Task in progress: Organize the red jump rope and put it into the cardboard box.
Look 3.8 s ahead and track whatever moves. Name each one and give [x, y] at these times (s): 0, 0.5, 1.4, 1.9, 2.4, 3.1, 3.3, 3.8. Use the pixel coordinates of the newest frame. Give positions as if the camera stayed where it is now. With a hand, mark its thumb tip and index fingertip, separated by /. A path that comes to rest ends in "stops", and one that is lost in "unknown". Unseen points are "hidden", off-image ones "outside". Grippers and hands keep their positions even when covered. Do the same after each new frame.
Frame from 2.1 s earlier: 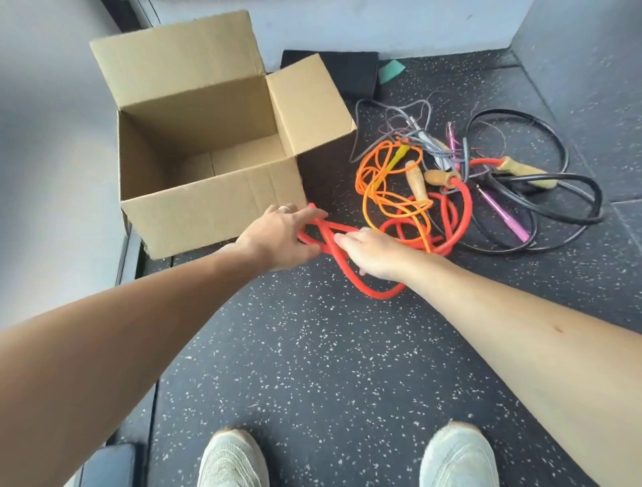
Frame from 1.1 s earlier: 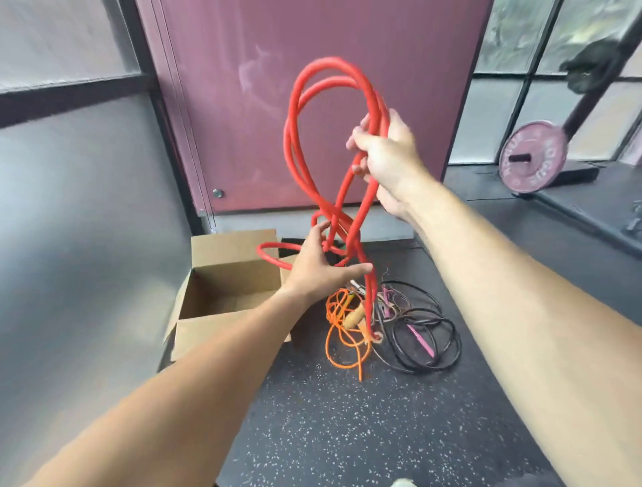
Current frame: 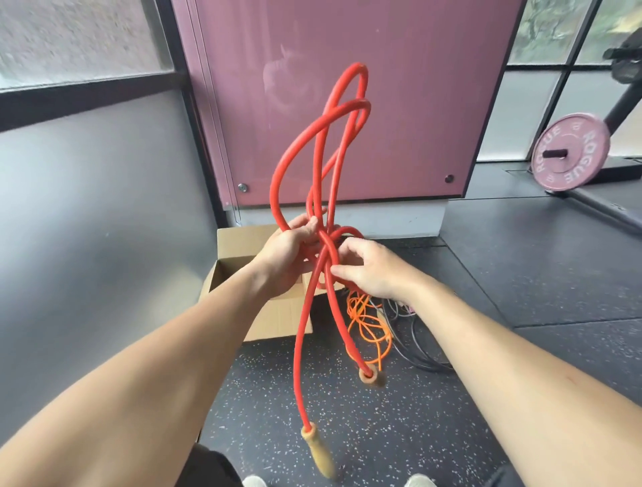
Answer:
red jump rope with wooden handles: [326, 231] [351, 255] [326, 297] [302, 267] [325, 280] [289, 362] [272, 353] [292, 312]
left hand: [319, 220]/[331, 220] [272, 227]/[280, 223] [330, 231]/[336, 234] [251, 192]/[268, 192] [307, 166]/[321, 171] [293, 192]/[291, 192] [247, 171]/[264, 176] [348, 252]/[353, 265]
right hand: [331, 264]/[334, 266] [440, 220]/[433, 213] [353, 223]/[350, 215] [330, 224]/[317, 248] [332, 219]/[322, 233] [298, 350]/[316, 318] [293, 269]/[302, 280] [384, 127]/[360, 137]

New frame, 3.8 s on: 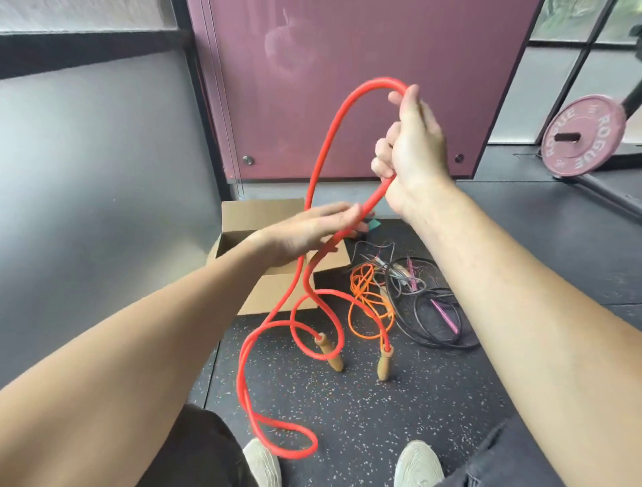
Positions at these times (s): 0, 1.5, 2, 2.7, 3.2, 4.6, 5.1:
red jump rope with wooden handles: [309, 281] [342, 297] [371, 309] [371, 314] [378, 286] [359, 262] [319, 243]
left hand: [369, 222]/[371, 237] [332, 114]/[352, 136] [345, 188]/[330, 212] [331, 188]/[328, 204] [324, 152]/[331, 176] [341, 176]/[337, 217] [257, 90]/[272, 123]
right hand: [415, 89]/[388, 99] [323, 268]/[320, 268] [417, 127]/[395, 150] [413, 129]/[408, 144] [424, 142]/[408, 161] [373, 161]/[384, 169] [297, 231]/[310, 235]

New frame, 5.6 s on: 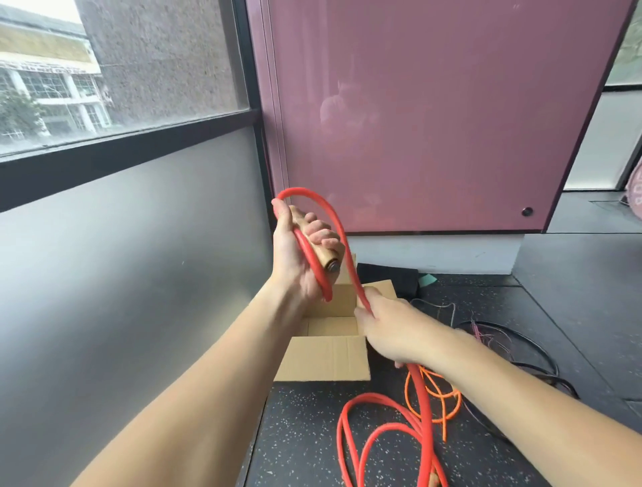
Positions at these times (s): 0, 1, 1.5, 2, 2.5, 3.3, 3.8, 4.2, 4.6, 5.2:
red jump rope with wooden handles: [361, 321] [368, 313] [403, 314] [360, 303] [336, 297] [379, 301] [288, 297] [345, 321] [370, 334] [380, 355]
left hand: [292, 193]/[317, 225] [393, 242]/[366, 272] [411, 293]/[413, 302] [339, 192]/[344, 203] [373, 234]/[336, 250] [393, 242]/[403, 239] [332, 269]/[327, 262] [372, 313]/[371, 326] [399, 298]/[395, 325] [392, 327]/[337, 340]
right hand: [364, 299]/[364, 289] [393, 307]/[386, 312] [437, 237]/[458, 250] [346, 304]/[354, 302] [367, 336]/[352, 339] [373, 300]/[386, 305] [342, 342]/[340, 346] [396, 284]/[379, 260] [368, 347]/[355, 252] [383, 344]/[362, 304]

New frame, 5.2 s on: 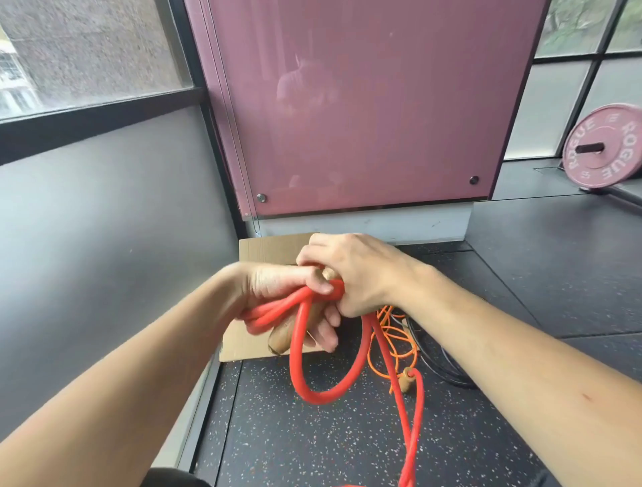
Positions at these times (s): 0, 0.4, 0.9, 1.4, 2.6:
red jump rope with wooden handles: [326, 316] [344, 295] [344, 272] [338, 250] [264, 219]
left hand: [333, 289]/[288, 308] [348, 287]/[331, 260] [332, 258]/[352, 248] [321, 220]/[337, 205] [267, 198]/[265, 199]
right hand: [328, 306]/[306, 271] [357, 257]/[349, 243] [354, 231]/[360, 222] [366, 225]/[348, 261] [326, 296]/[333, 306]

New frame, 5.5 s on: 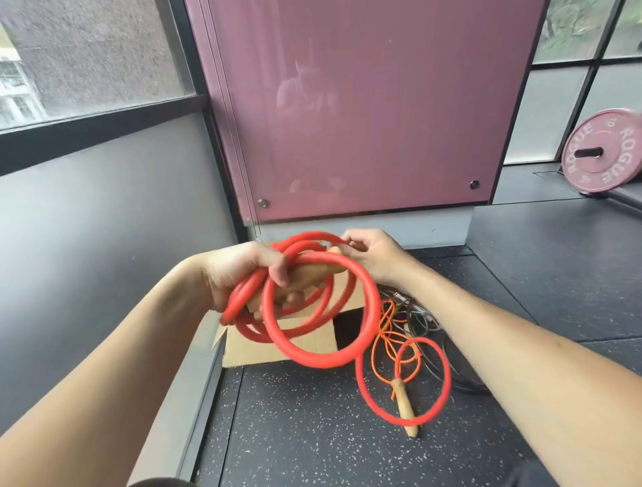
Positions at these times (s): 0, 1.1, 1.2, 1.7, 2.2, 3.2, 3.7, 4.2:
red jump rope with wooden handles: [311, 301] [303, 278] [314, 290] [313, 221] [272, 242] [324, 302] [320, 286] [317, 270]
left hand: [286, 290]/[309, 297] [325, 259]/[322, 262] [340, 273]/[323, 288] [304, 210]/[315, 212] [323, 250]/[295, 235] [308, 296]/[337, 305] unknown
right hand: [323, 245]/[334, 260] [342, 254]/[340, 237] [344, 256]/[340, 239] [342, 288]/[348, 297] [312, 317]/[284, 302] [344, 244]/[363, 250] unknown

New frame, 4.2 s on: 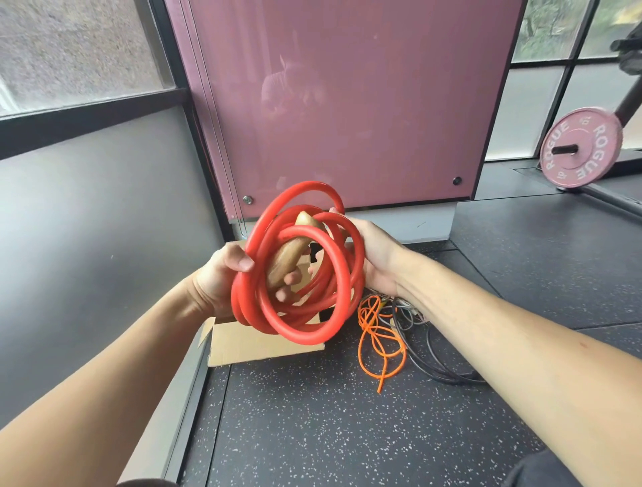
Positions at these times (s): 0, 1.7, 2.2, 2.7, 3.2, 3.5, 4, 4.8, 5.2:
red jump rope with wooden handles: [299, 266] [305, 295] [312, 273] [319, 251] [312, 239] [293, 231] [259, 225] [279, 259] [267, 275]
left hand: [267, 267]/[303, 259] [293, 315]/[299, 296] unknown
right hand: [325, 213]/[314, 251] [334, 232]/[328, 243] unknown

